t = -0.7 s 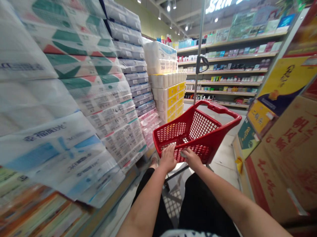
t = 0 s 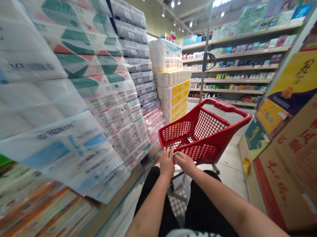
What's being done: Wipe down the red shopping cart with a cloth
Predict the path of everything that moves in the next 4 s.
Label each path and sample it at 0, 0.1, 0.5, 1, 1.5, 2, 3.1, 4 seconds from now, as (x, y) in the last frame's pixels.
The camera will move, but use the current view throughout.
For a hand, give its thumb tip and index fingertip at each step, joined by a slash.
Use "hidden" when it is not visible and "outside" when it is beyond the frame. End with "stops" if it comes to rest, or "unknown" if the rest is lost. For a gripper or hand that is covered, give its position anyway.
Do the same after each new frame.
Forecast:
red shopping cart: (197, 136) (197, 135) (198, 135) (199, 135) (198, 133) (199, 130) (200, 130) (202, 131)
small grayish-white cloth: (175, 156) (175, 158) (180, 159) (186, 154) (193, 149) (190, 141) (207, 146) (203, 145)
left hand: (169, 160)/(172, 148) (169, 160)/(172, 149) (168, 161)/(173, 149) (177, 158)/(177, 145) (182, 157)/(184, 144) (178, 148)/(179, 139) stops
right hand: (179, 160)/(174, 158) (178, 162)/(173, 160) (184, 162)/(179, 160) (190, 155)/(185, 153) (198, 153)/(192, 147) (195, 145)/(190, 141) (208, 146)/(205, 142) (205, 146)/(203, 141)

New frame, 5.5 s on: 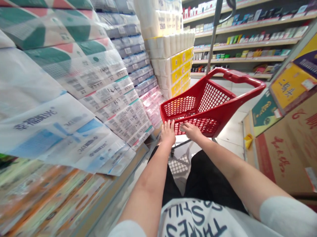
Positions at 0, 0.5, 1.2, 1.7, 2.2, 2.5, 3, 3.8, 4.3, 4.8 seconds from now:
small grayish-white cloth: (183, 127) (201, 123) (213, 127) (206, 118) (197, 119) (186, 122) (176, 126) (184, 123) (214, 111) (220, 121)
left hand: (172, 132)/(173, 121) (175, 130)/(174, 120) (184, 128)/(185, 117) (184, 128)/(186, 117) (181, 129)/(182, 118) (174, 133)/(175, 121) (172, 133)/(173, 123) (169, 134)/(170, 123) (168, 134)/(170, 125) (169, 137)/(171, 126)
right hand: (187, 131)/(182, 128) (203, 125)/(200, 119) (216, 128)/(215, 124) (208, 119)/(207, 115) (198, 120)/(196, 114) (188, 124)/(184, 119) (178, 127)/(175, 124) (186, 123)/(182, 120) (215, 112)/(213, 111) (222, 124)/(219, 119)

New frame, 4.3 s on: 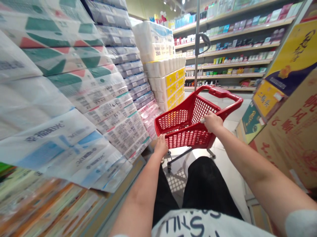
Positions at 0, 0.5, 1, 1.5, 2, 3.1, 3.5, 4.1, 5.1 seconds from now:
small grayish-white cloth: (204, 120) (210, 129) (206, 132) (191, 136) (181, 143) (188, 139) (192, 138) hidden (192, 137)
right hand: (204, 122)/(203, 121) (212, 132)/(209, 128) (207, 133)/(205, 128) (192, 137)/(190, 133) (181, 141)/(180, 138) (189, 140)/(188, 138) (194, 139)/(194, 135) unknown

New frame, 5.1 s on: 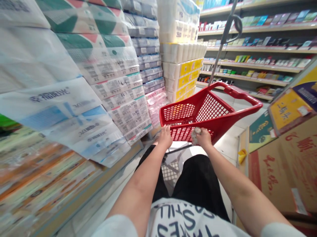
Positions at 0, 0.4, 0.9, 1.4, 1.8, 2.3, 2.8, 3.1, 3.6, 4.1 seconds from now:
red shopping cart: (203, 117) (201, 119) (200, 119) (199, 119) (200, 120) (202, 122) (199, 123) (197, 122) (194, 125) (195, 121)
small grayish-white cloth: (196, 134) (187, 133) (175, 136) (174, 135) (197, 122) (204, 130) (208, 127) (198, 136) (229, 114) (190, 130)
left hand: (168, 136)/(170, 127) (169, 138)/(170, 127) (168, 138)/(170, 128) (168, 138)/(171, 128) (170, 139)/(172, 130) (179, 143)/(180, 136) (187, 146)/(188, 140) (192, 147)/(189, 145) (190, 149)/(188, 149) (180, 139)/(180, 135)
right hand: (199, 133)/(199, 132) (187, 133)/(186, 131) (176, 136)/(175, 135) (175, 136)/(172, 133) (196, 124)/(194, 125) (204, 129)/(202, 129) (207, 130)/(205, 131) (200, 138)/(198, 139) (229, 117)/(227, 115) (192, 135)/(191, 133)

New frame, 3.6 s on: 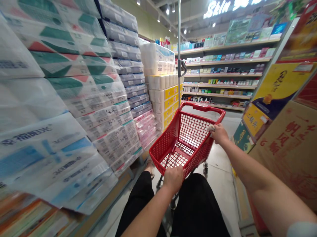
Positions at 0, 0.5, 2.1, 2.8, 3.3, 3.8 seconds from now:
small grayish-white cloth: (212, 129) (180, 149) (185, 144) (169, 157) (191, 148) (179, 158)
left hand: (183, 170)/(181, 171) (171, 161)/(171, 156) (186, 153)/(186, 150) (163, 161)/(163, 159) (187, 152)/(187, 149) (174, 162)/(174, 159)
right hand: (211, 132)/(210, 130) (182, 154)/(181, 152) (195, 145)/(195, 138) (197, 147)/(196, 139) (199, 145)/(198, 138) (198, 148)/(198, 139)

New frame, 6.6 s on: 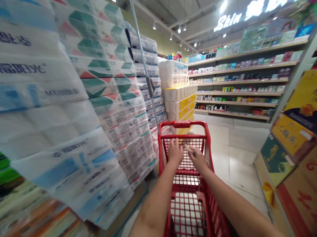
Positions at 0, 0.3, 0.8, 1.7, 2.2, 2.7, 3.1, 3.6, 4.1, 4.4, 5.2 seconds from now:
red shopping cart: (188, 178) (188, 170) (186, 166) stops
small grayish-white cloth: (189, 149) (192, 156) (193, 135) (190, 133) (185, 134) (181, 132) (176, 134) (178, 135) (173, 134) stops
left hand: (181, 147)/(177, 139) (174, 141)/(173, 133) (173, 143)/(171, 136) (172, 143)/(170, 135) (172, 142)/(171, 135) (186, 142)/(187, 134) (181, 140)/(179, 134) (181, 141)/(179, 135) (180, 141)/(177, 134) (179, 140)/(176, 135) (177, 139)/(176, 135)
right hand: (189, 151)/(187, 147) (193, 156)/(191, 150) (192, 135)/(193, 132) (189, 136)/(189, 131) (185, 136)/(183, 131) (183, 140)/(186, 129) (184, 140)/(184, 135) stops

